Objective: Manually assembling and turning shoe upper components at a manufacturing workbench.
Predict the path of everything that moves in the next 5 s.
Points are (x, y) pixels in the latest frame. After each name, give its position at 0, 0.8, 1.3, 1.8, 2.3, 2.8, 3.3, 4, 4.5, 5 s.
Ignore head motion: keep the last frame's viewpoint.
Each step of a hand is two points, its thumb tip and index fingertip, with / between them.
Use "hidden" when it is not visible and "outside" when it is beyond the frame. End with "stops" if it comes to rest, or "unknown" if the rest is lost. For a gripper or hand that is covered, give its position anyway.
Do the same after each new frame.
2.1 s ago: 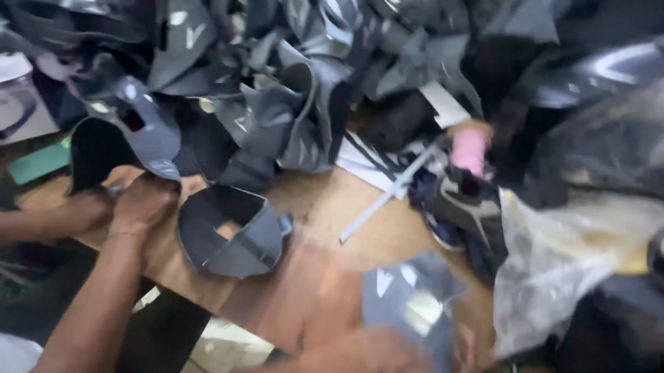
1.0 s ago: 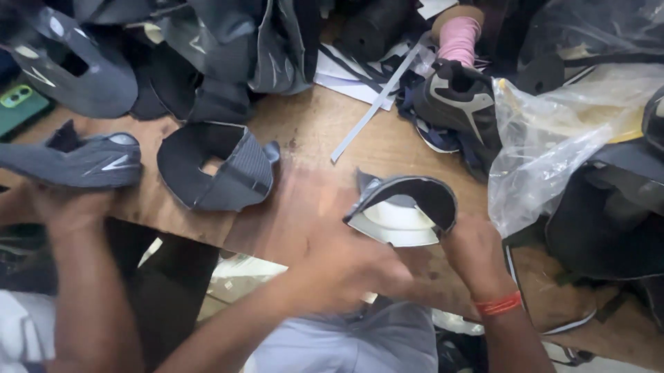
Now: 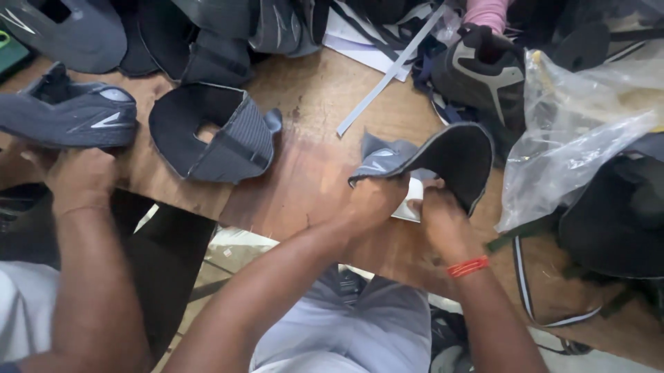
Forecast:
gray shoe upper with white logo: (423, 166) (414, 158) (427, 153) (413, 189) (435, 188) (412, 158) (395, 183) (427, 165) (417, 195) (427, 184)
left hand: (397, 184)/(397, 179) (400, 214)/(404, 190) (407, 210)/(405, 190) (402, 212)/(408, 187) (415, 230)/(419, 209) (394, 179)/(397, 172) (378, 218)/(388, 203) (407, 195)/(414, 183) (392, 222)/(407, 203) (388, 233)/(387, 227)
right hand: (412, 202)/(424, 189) (400, 187)/(400, 187) (409, 174)/(411, 173) (409, 207)/(409, 202) (416, 206)/(417, 196) (411, 221)/(403, 200) (404, 215)/(397, 183) (423, 204)/(422, 199) (417, 223)/(415, 186) (437, 188)/(432, 178)

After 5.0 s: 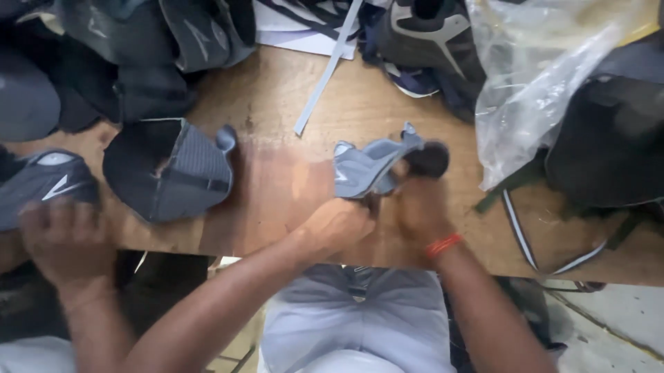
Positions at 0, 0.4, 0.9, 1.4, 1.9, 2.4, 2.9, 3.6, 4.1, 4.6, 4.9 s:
gray shoe upper with white logo: (386, 164) (394, 163) (379, 158) (321, 153) (334, 173) (359, 175) (356, 164) (375, 179) (367, 171) (383, 172) (383, 170)
left hand: (360, 222)/(360, 215) (368, 212)/(367, 207) (379, 222)/(382, 217) (331, 167)/(335, 161) (343, 177)/(345, 157) (359, 165)/(361, 147) (374, 157)/(373, 136) (367, 184)/(372, 158) (360, 181)/(362, 171) (371, 220)/(367, 212) (381, 215)/(388, 195)
right hand: (392, 168)/(387, 158) (402, 197)/(402, 178) (347, 192)/(356, 165) (348, 178)/(351, 170) (363, 192)/(362, 180) (388, 195)/(385, 179) (385, 182)/(388, 172) (374, 223)/(386, 193) (360, 229)/(373, 184) (392, 191)/(389, 172) (395, 188)/(393, 170)

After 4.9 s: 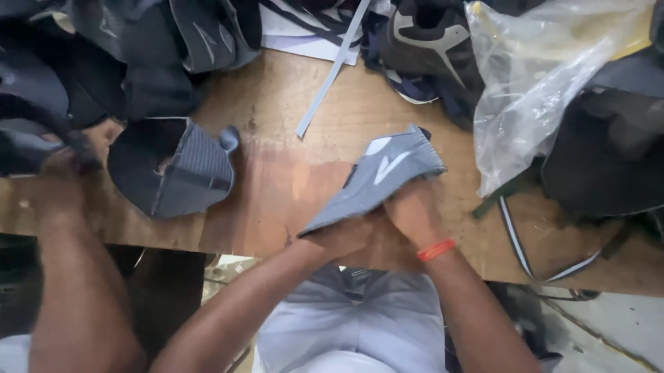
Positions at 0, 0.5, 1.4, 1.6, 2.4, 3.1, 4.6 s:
gray shoe upper with white logo: (379, 176) (380, 179) (357, 155) (372, 188) (374, 184) (382, 179) (390, 178)
left hand: (376, 221)/(383, 201) (394, 231)/(396, 213) (349, 175)/(360, 166) (376, 200)/(359, 163) (334, 190)/(342, 170) (342, 198)/(353, 179) (375, 231)/(362, 198)
right hand: (391, 194)/(388, 176) (391, 202)/(388, 177) (393, 178)/(382, 159) (347, 263)/(344, 262) (356, 199)/(359, 170) (374, 181)/(367, 160) (386, 191)/(382, 171)

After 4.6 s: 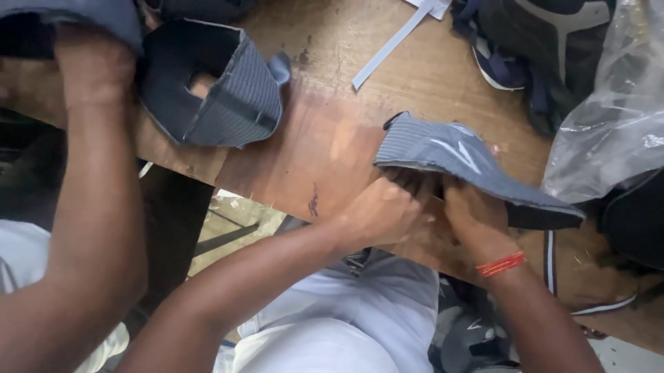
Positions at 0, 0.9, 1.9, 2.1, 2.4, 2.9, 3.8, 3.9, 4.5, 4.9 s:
gray shoe upper with white logo: (462, 166) (465, 179) (448, 161) (451, 165) (446, 163) (466, 190) hidden hidden hidden hidden
gray shoe upper with white logo: outside outside outside outside outside outside outside outside (437, 246) (425, 294)
left hand: (428, 220)/(422, 179) (419, 238)/(424, 211) (423, 243)/(411, 215) (420, 246)/(414, 214) (420, 249)/(413, 215) (438, 252)/(451, 230) outside outside (426, 313)/(430, 303) (426, 182)/(466, 134)
right hand: (449, 179)/(450, 154) (438, 192)/(429, 167) (419, 189)/(403, 169) (426, 189)/(415, 173) (420, 197)/(397, 175) (405, 227)/(407, 198) (399, 217)/(410, 199) (399, 217)/(410, 198) (459, 245)/(489, 211) (470, 290)/(484, 248)

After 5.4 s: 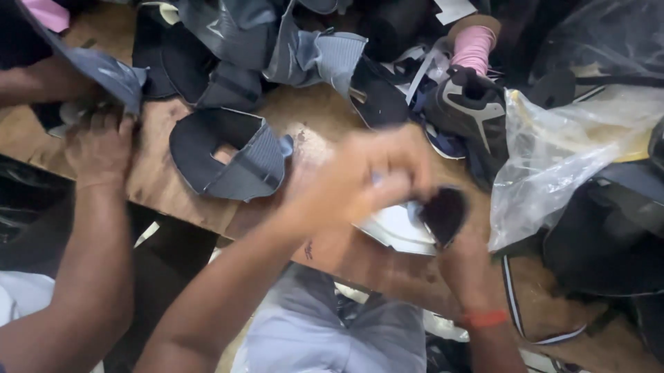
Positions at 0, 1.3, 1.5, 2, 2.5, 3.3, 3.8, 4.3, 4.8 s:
gray shoe upper with white logo: (413, 212) (418, 188) (421, 187) (412, 179) (426, 169) (402, 192) (407, 189) (430, 173) (416, 194)
left hand: (413, 184)/(419, 182) (397, 210)/(399, 201) (395, 224)/(398, 217) (410, 228)/(407, 203) (407, 224)/(408, 206) (397, 214)/(409, 189) (403, 224)/(411, 198) (404, 213)/(410, 202) (389, 231)/(400, 223)
right hand: (442, 242)/(442, 223) (415, 224)/(423, 222) (416, 212)/(423, 211) (402, 211)/(400, 203) (415, 189)/(414, 180) (405, 207)/(404, 192) (409, 218)/(407, 206) (411, 233)/(409, 214) (413, 229)/(415, 196)

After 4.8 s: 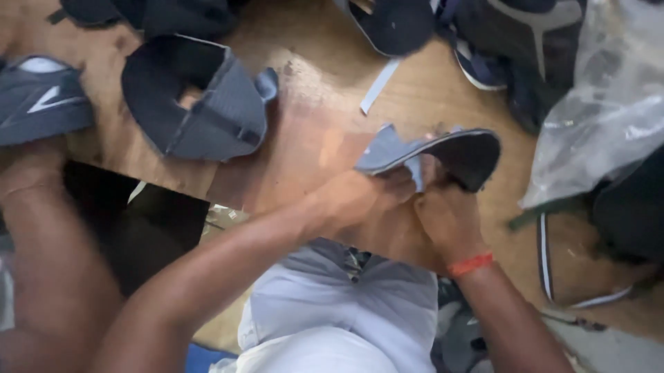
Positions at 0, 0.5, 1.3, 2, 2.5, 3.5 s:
gray shoe upper with white logo: (431, 157) (421, 150) (430, 180) (447, 158) (444, 150) (392, 124)
left hand: (394, 194)/(409, 183) (404, 177)/(409, 157) (405, 200)/(425, 173) (397, 227)/(395, 219) (396, 197)/(395, 193) (395, 150)/(400, 142)
right hand: (425, 189)/(430, 147) (420, 191)/(417, 156) (426, 203)/(420, 166) (419, 201)/(420, 188) (418, 189)/(419, 166) (392, 176)/(404, 149)

